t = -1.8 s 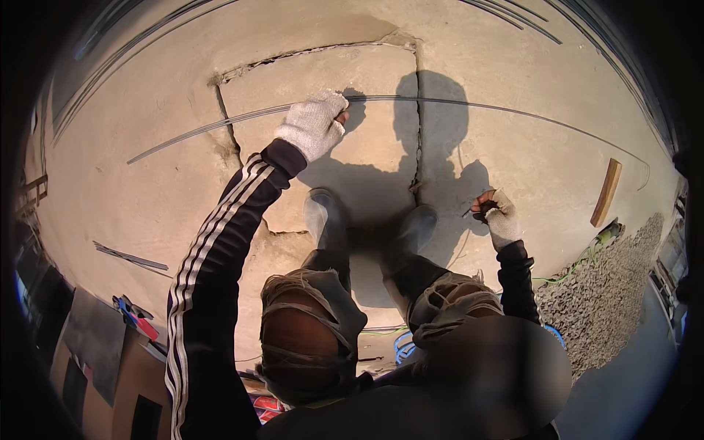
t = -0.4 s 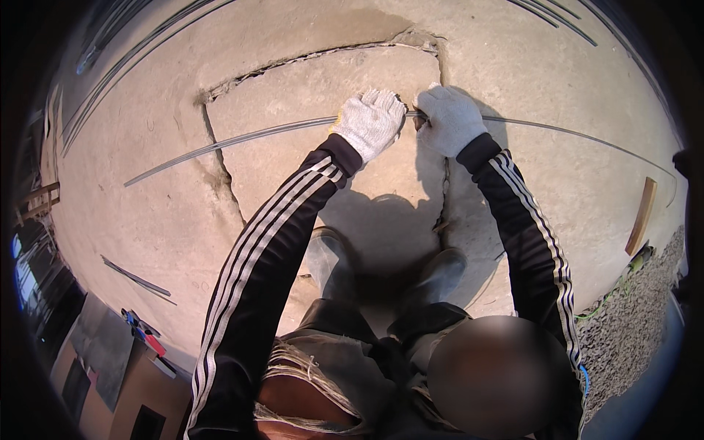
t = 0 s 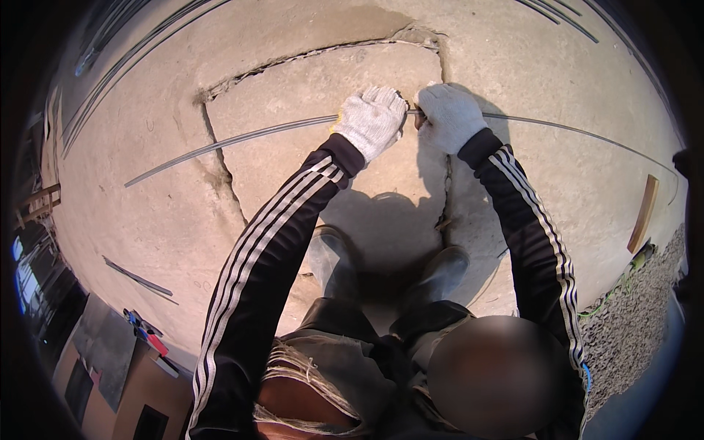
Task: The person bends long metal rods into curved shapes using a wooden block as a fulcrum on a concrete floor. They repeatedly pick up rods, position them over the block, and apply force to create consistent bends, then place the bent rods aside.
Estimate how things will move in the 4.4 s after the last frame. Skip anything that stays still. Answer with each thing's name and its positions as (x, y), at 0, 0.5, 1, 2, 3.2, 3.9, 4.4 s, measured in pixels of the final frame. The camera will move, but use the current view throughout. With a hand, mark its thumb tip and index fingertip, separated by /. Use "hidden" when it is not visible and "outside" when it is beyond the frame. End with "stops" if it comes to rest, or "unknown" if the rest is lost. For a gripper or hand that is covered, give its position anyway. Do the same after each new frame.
short straight metal rod: (269, 131) (269, 131) (272, 129) (272, 129) (279, 126) (288, 124) (281, 126)
left hand: (395, 127)/(396, 107) (399, 117)/(391, 104) (399, 118)/(391, 101) (403, 116)/(399, 100) stops
right hand: (425, 118)/(427, 108) (429, 119)/(427, 108) (430, 115)/(430, 108) (423, 113)/(424, 105) (425, 108)/(429, 99) (445, 115)/(444, 107) (434, 113)/(436, 109)

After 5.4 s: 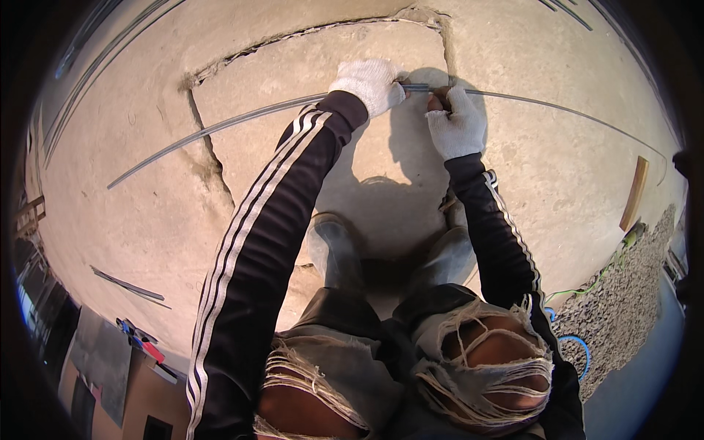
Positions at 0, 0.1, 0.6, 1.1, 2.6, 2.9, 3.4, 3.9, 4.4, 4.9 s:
long metal rod with hooked end: (479, 92) (478, 92) (476, 92) (478, 92) (613, 169) (613, 169) (613, 169) (550, 123) (567, 115) (450, 99)
short straight metal rod: (259, 113) (259, 113) (258, 114) (259, 113) (373, 152) (469, 137) (496, 152) (515, 121) (527, 126) (487, 103)
left hand: (403, 92)/(399, 84) (404, 92)/(400, 84) (404, 92)/(399, 83) (403, 93)/(400, 84) (526, 185)/(529, 165) (516, 198)/(538, 120) (362, 169)/(360, 162) (382, 90)/(382, 82) (354, 92)/(352, 86) (286, 106)/(289, 95)
right hand: (433, 102)/(436, 99) (433, 99)/(437, 98) (432, 99)/(436, 97) (433, 99)/(436, 96) (351, 136)/(343, 142) (453, 120)/(413, 121) (601, 154)/(592, 154) (567, 129)/(563, 126) (550, 124)/(548, 127) (541, 111)/(535, 110)

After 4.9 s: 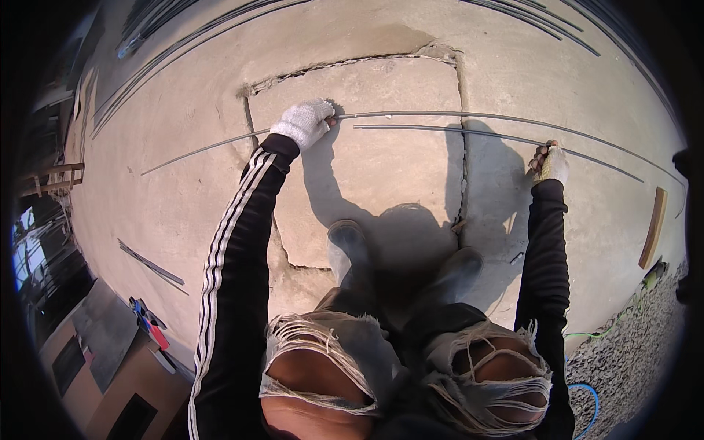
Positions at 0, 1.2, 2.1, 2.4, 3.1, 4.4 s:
long metal rod with hooked end: (445, 113) (419, 114) (432, 112) stops
short straight metal rod: (506, 136) (504, 124) (501, 118) stops
left hand: (326, 123)/(329, 115) (376, 121)/(382, 117) (376, 116)/(383, 115) (379, 114)/(384, 115) (376, 113)/(383, 115) (373, 115)/(383, 116)
right hand: (556, 143)/(549, 141) (553, 131)/(549, 131) (547, 123)/(550, 130) stops

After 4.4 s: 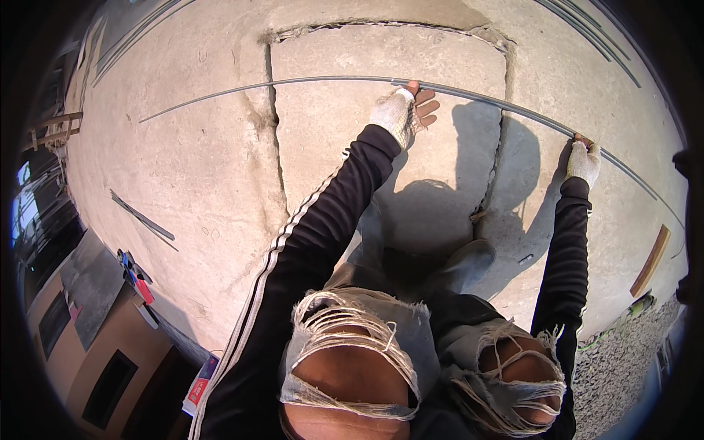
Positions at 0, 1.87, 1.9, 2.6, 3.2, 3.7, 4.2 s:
long metal rod with hooked end: (475, 93) (555, 140) (557, 141) (572, 160) (614, 175) (629, 182) (638, 185)
short straight metal rod: (536, 118) (548, 140) (551, 141) (557, 157) (582, 156) (598, 155) (616, 168)
left hand: (408, 83)/(418, 87) (381, 89)/(385, 105) (382, 88)/(384, 106) (369, 93)/(368, 115) (619, 103)/(611, 93) (636, 191)/(639, 184) (637, 187)/(637, 185)
right hand: (577, 135)/(579, 140) (602, 162)/(594, 172) (601, 161)/(592, 171) (589, 167)/(587, 175) (582, 150)/(572, 157) (553, 154)/(543, 155) (599, 204)/(598, 198)

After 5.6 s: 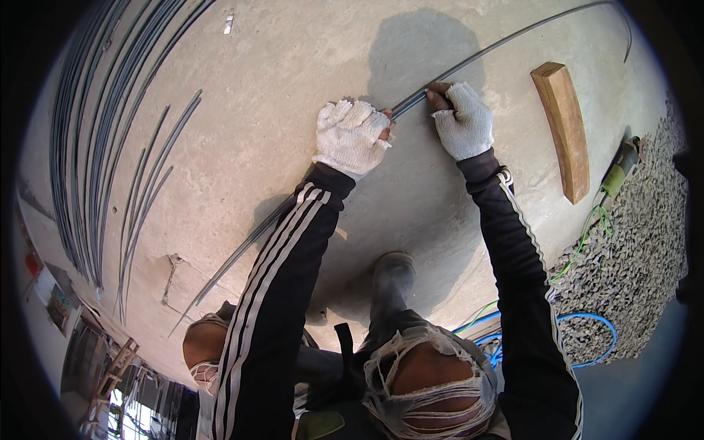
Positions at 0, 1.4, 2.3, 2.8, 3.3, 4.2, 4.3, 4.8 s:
long metal rod with hooked end: (398, 107) (389, 109) (390, 108) (391, 111) (388, 112) (380, 113) stops
right hand: (434, 96)/(434, 89) (437, 94)/(435, 88) (460, 121)/(439, 93) (436, 94)/(433, 88) stops

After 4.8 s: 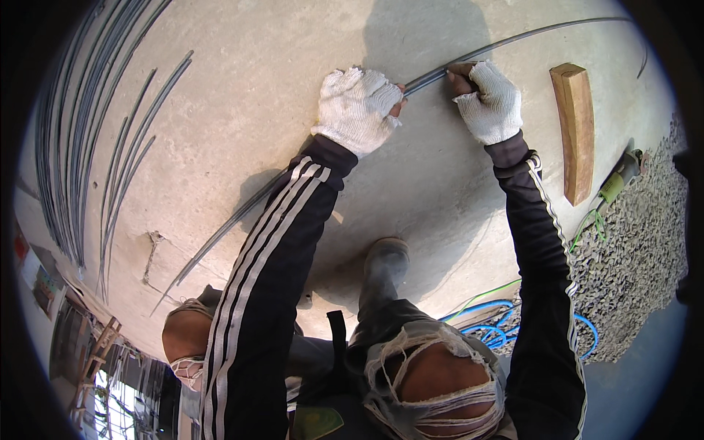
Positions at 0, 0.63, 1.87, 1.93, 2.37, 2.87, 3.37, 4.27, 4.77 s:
long metal rod with hooked end: (411, 85) (411, 85) (436, 111) (451, 120) (433, 274) (379, 334) (379, 334) (274, 187) (233, 204)
short straight metal rod: (306, 159) (307, 160) (304, 162) (302, 161) (283, 178) (288, 165) (388, 169) (502, 150) (490, 147)
small thin marking tool: (447, 70) (443, 70) (481, 123) (468, 131) hidden hidden hidden hidden hidden
left hand: (393, 104)/(393, 98) (398, 103)/(393, 98) (399, 103)/(393, 90) (399, 101)/(394, 87) (349, 132)/(347, 113) (198, 225)/(191, 206) (236, 260)/(232, 253) (287, 166)/(285, 154) (252, 173)/(247, 166)
right hand: (455, 77)/(453, 68) (449, 76)/(450, 67) (461, 125)/(455, 121) (454, 132)/(445, 133) (375, 118)/(376, 133) (378, 97)/(377, 107) (557, 110)/(542, 109) (546, 137)/(540, 144) (541, 127)/(531, 136)

